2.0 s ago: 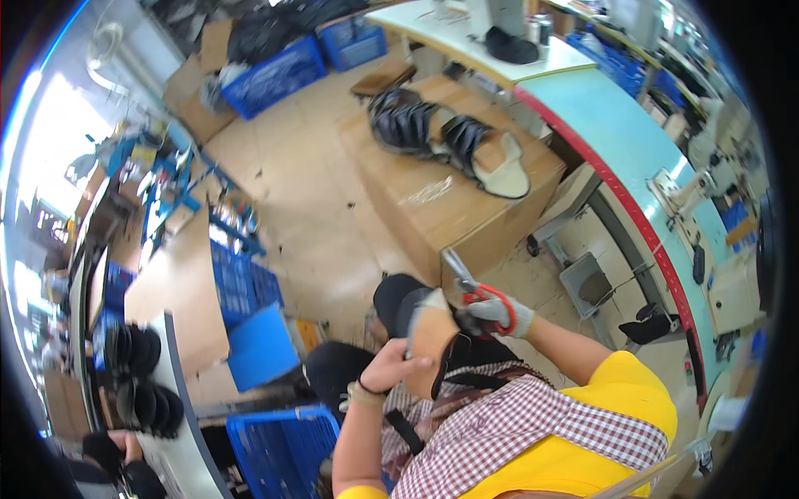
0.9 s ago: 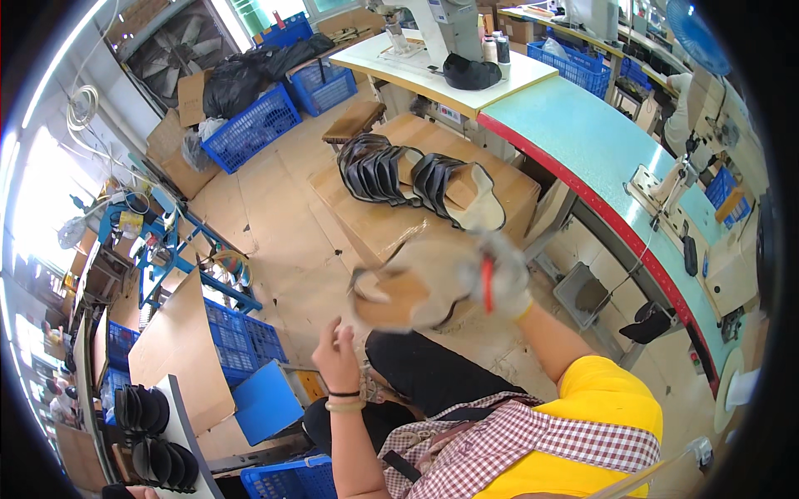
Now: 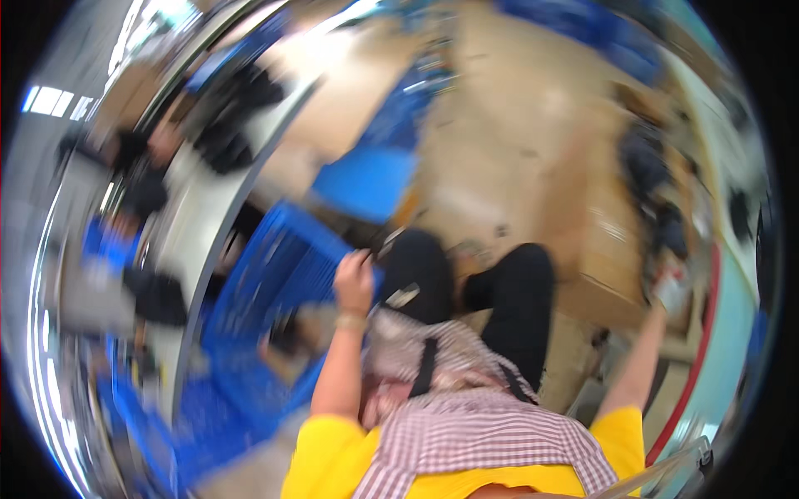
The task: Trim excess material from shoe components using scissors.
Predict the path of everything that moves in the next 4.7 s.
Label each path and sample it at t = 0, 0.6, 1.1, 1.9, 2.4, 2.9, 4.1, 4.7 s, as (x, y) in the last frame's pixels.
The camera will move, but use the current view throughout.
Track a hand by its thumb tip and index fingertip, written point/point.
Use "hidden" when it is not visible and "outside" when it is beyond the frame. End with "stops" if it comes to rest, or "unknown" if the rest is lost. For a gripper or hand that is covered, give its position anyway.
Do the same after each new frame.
red-handled scissors: (668, 268) (642, 244) (608, 216) (517, 241) (555, 235) (562, 257) (511, 329) (506, 343)
black shoe upper with cream lining: hidden (320, 329) (315, 318) (456, 275) (506, 286) (491, 262) (491, 263) (502, 268)
left hand: (366, 259)/(366, 253) (303, 340)/(296, 338) (299, 340)/(285, 331) (421, 250)/(435, 240) (467, 296)/(468, 289) (484, 303)/(478, 306) (476, 302)/(475, 298) (487, 314)/(487, 315)
right hand: (666, 265)/(665, 272) (632, 234)/(632, 230) (594, 209)/(599, 187) (490, 244)/(500, 216) (546, 237)/(559, 223) (549, 258)/(561, 247) (520, 329)/(494, 319) (522, 334)/(498, 326)

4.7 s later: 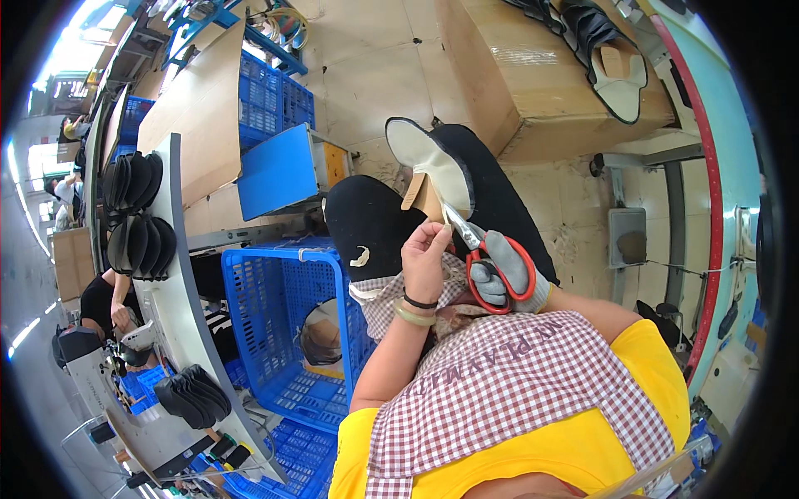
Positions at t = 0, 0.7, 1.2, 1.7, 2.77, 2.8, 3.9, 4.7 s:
red-handled scissors: (481, 249) (491, 248) (494, 254) (500, 247) (496, 231) (496, 230) (488, 210) (507, 201)
black shoe upper with cream lining: (432, 175) (441, 194) (438, 209) (442, 204) (448, 203) (447, 203) (450, 195) (467, 200)
thin cream lining strip: hidden (461, 246) (445, 261) hidden hidden hidden hidden hidden
left hand: (446, 229)/(447, 229) (463, 280)/(461, 278) (441, 299)/(439, 299) (441, 226)/(436, 224) (471, 241)/(466, 240) (472, 241)/(467, 240) (440, 220)/(420, 200) (447, 198)/(450, 189)
right hand: (490, 232)/(464, 235) (498, 236)/(481, 229) (504, 253)/(488, 240) (509, 242)/(490, 235) (498, 232)/(487, 218) (497, 230)/(486, 215) (505, 181)/(486, 217) (521, 189)/(514, 222)

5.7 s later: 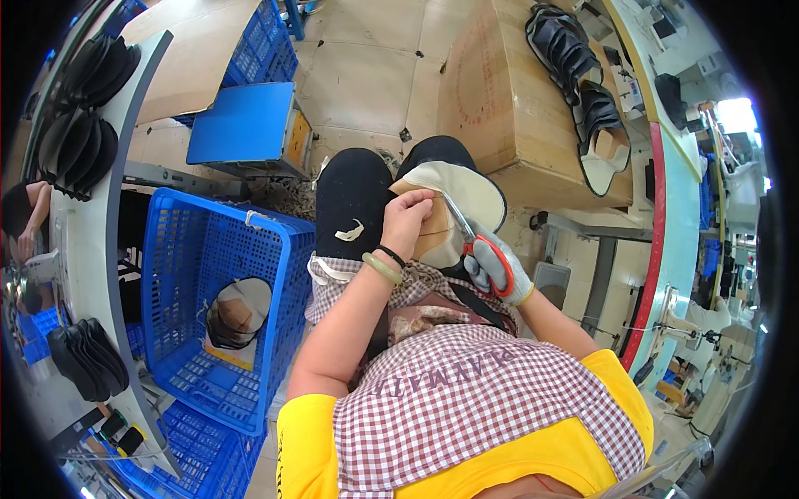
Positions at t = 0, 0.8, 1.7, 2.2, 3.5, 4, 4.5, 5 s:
red-handled scissors: (473, 242) (484, 228) (478, 199) (464, 201) (445, 226) (452, 256) (454, 250) (506, 192)
black shoe upper with cream lining: (447, 210) (450, 210) (447, 212) (438, 215) (417, 186) (425, 206) (424, 208) (379, 227)
thin cream lining strip: hidden hidden (430, 189) (417, 193) (395, 201) (433, 245) (336, 228) (320, 234)
left hand: (429, 202)/(433, 194) (434, 187)/(435, 191) (441, 199)/(443, 204) (421, 206)/(420, 208) (407, 217)/(402, 227) (443, 279)/(434, 282) (350, 235)/(325, 203) (298, 198)/(352, 173)
right hand: (477, 243)/(465, 225) (492, 226)/(472, 222) (479, 185)/(479, 205) (462, 184)/(467, 208) (460, 213)/(423, 215) (472, 253)/(437, 246) (458, 254)/(434, 241) (494, 202)/(496, 163)

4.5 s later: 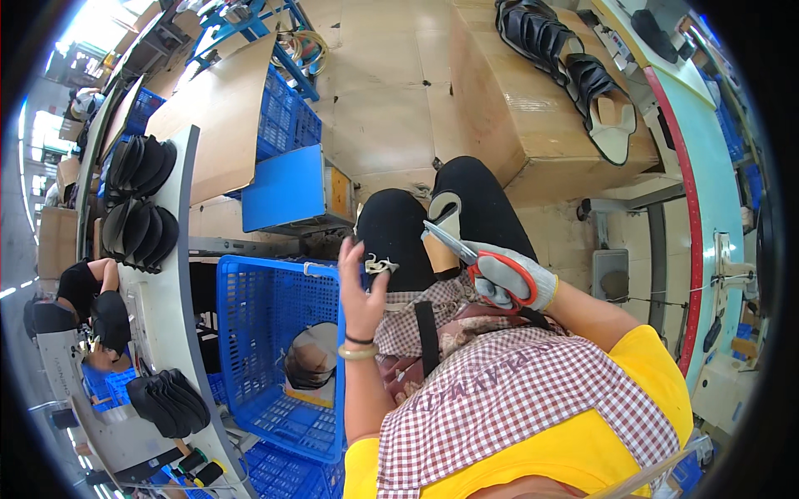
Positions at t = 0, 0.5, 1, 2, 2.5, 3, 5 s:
red-handled scissors: (478, 259) (516, 192) (486, 174) (517, 169) (519, 182) (507, 196) (606, 118)
black shoe upper with cream lining: (442, 230) (406, 255) (434, 238) (456, 223) (466, 223) (459, 226) (599, 96)
thin cream lining strip: (373, 264) (360, 274) (347, 284) stops
left hand: (387, 268)/(360, 245) (336, 246)/(376, 215) (352, 255)/(388, 234) (404, 232)/(403, 220) (407, 232)/(394, 216) (462, 216)/(457, 228) (282, 264)/(278, 258)
right hand: (479, 262)/(461, 255) (505, 205)/(500, 169) (465, 196)/(470, 160) (499, 188)/(508, 155) (500, 198)/(512, 168) (495, 206)/(505, 174) (615, 114)/(616, 115)

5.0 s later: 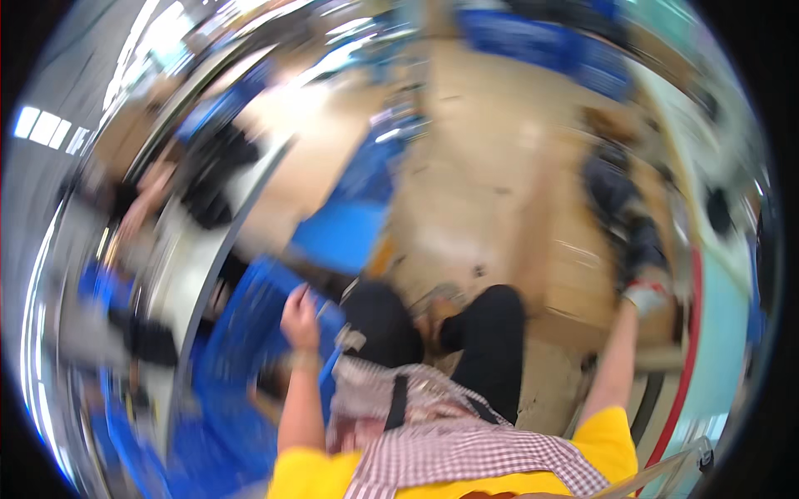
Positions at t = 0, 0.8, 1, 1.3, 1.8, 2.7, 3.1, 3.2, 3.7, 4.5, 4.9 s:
red-handled scissors: (649, 287) hidden hidden hidden (652, 259) (579, 280) (575, 335) (576, 334) (562, 314) (557, 310) (439, 297)
black shoe upper with cream lining: (649, 266) (644, 285) stops
nested stack of black shoe uppers: (146, 339) (147, 330) (149, 330) (153, 326) (147, 320) (284, 374) (322, 359) (324, 351) (321, 344) (298, 325) (298, 325)
black shoe upper with cream lining: hidden hidden hidden hidden hidden hidden hidden hidden hidden (332, 339) (302, 333)
left hand: (312, 291)/(312, 284) (171, 323)/(134, 323) (167, 321)/(131, 318) (205, 339)/(164, 322) (169, 347)/(161, 321) (268, 355)/(277, 343) (353, 330)/(354, 326) (356, 338)/(360, 330) (315, 349)/(314, 338) (310, 346)/(299, 336) (288, 363)/(274, 343)
right hand: (658, 285)/(659, 286) (679, 265)/(674, 274) (689, 266)/(683, 269) (695, 272)/(692, 268) (653, 237)/(647, 232) (580, 264)/(574, 265) (578, 309)/(573, 315) (577, 308)/(574, 314) (557, 297)/(555, 302) (556, 294)/(553, 300) (430, 308)/(436, 280)

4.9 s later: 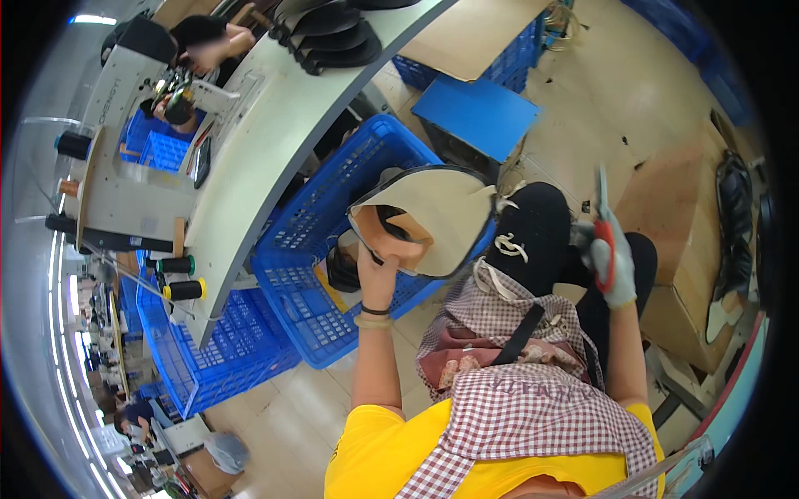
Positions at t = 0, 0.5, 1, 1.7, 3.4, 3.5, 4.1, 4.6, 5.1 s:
red-handled scissors: (604, 230) (659, 246) (652, 249) (655, 248) (606, 327) (606, 326) (595, 327) (595, 334) (599, 327)
black shoe upper with cream lining: (421, 221) (516, 218) (577, 231) (600, 267) (598, 244) (598, 244) (604, 248) (612, 252) (604, 259)
left hand: (393, 256)/(379, 226) (458, 224)/(451, 179) (531, 241)/(525, 200) (565, 242)/(570, 250) (577, 275)/(578, 274) (577, 275)/(579, 274) (579, 286)/(580, 283) (589, 293)/(588, 295) (576, 327)/(575, 328)
right hand: (600, 240)/(599, 209) (652, 241)/(672, 228) (638, 247)/(648, 223) (650, 249)/(663, 237) (619, 330)/(595, 308) (620, 329)/(595, 307) (611, 325)/(587, 307) (616, 332)/(593, 311) (617, 323)/(595, 308)

